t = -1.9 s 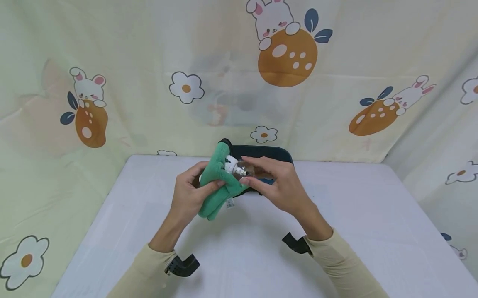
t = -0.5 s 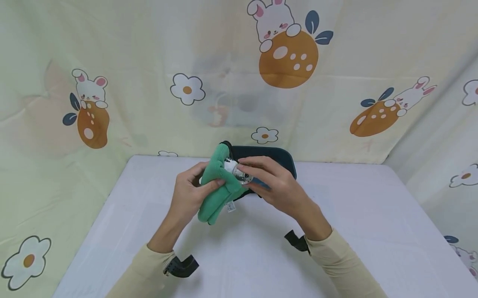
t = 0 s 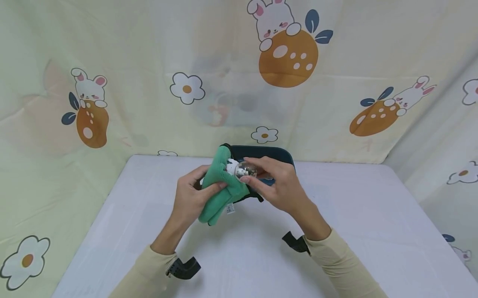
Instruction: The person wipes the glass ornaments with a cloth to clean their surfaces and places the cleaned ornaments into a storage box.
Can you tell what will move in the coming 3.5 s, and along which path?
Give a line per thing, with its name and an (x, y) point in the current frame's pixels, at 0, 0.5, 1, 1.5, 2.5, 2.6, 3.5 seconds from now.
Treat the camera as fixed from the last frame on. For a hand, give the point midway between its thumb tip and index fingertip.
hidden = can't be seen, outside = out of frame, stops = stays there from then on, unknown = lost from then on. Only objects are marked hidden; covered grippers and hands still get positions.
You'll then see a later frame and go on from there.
green cleaning cloth: (222, 187) (220, 186) (221, 190) (218, 198) (195, 200) (192, 201) (180, 204)
left hand: (233, 176) (231, 174) (231, 174) (228, 180) (204, 184) (203, 185) (190, 188)
right hand: (251, 170) (249, 178) (248, 181) (250, 170) (250, 160) (249, 161) (249, 165)

